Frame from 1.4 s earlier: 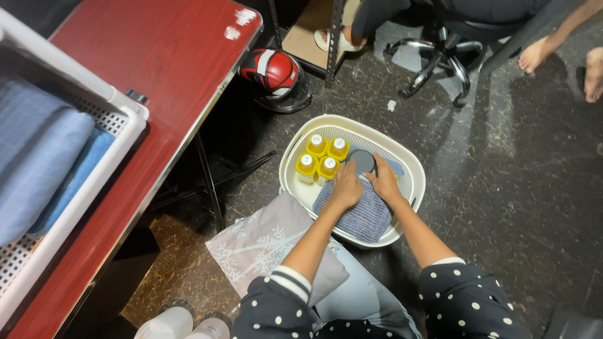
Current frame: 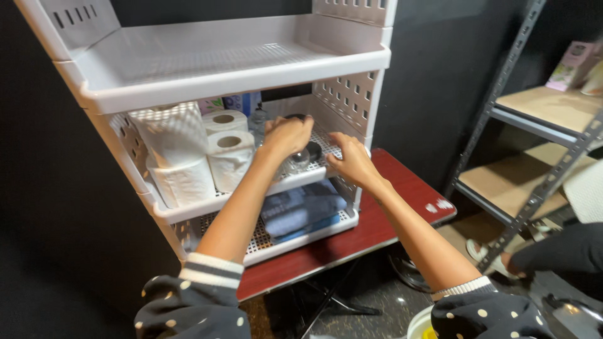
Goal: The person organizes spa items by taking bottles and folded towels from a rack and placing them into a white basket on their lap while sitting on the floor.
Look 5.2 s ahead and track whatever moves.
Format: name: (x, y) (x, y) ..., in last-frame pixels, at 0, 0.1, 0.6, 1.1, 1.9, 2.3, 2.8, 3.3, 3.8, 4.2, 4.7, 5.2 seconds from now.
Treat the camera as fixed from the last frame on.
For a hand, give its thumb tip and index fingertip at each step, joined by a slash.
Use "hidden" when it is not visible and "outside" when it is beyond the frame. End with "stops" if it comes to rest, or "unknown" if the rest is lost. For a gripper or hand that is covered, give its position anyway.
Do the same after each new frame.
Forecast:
round dark gray jar: (312, 151) (312, 151) (313, 143) (336, 133) outside outside outside outside outside outside outside outside
left hand: (313, 116)/(303, 132) (312, 114)/(301, 129) (313, 117)/(300, 124) (329, 118)/(321, 114) outside/(513, 319) outside outside outside outside outside (469, 298)/(451, 260) (314, 141)/(317, 117)
right hand: (327, 156)/(328, 137) (322, 155)/(325, 139) (309, 157)/(314, 130) (336, 157)/(356, 118) outside/(551, 334) outside outside outside outside outside (508, 295)/(509, 281) (350, 163)/(350, 142)

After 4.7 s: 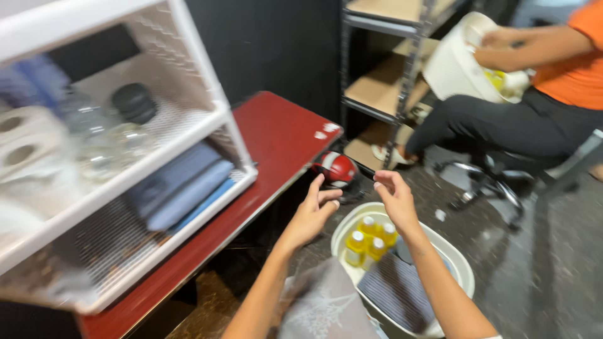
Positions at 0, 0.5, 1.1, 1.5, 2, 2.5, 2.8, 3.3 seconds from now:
round dark gray jar: (131, 97) (131, 97) (131, 97) (125, 88) (121, 71) (323, 161) (426, 211) (439, 256)
left hand: (337, 205)/(323, 176) (130, 108)/(123, 77) (122, 100)/(106, 76) (124, 108)/(108, 90) (132, 100)/(95, 54) (328, 194)/(310, 144) (421, 233)/(413, 194) (436, 270)/(434, 263)
right hand: (376, 185)/(376, 173) (182, 120)/(173, 96) (148, 100)/(142, 73) (136, 97)/(133, 75) (141, 94)/(139, 53) (338, 170)/(342, 142) (440, 212)/(440, 199) (448, 249)/(444, 241)

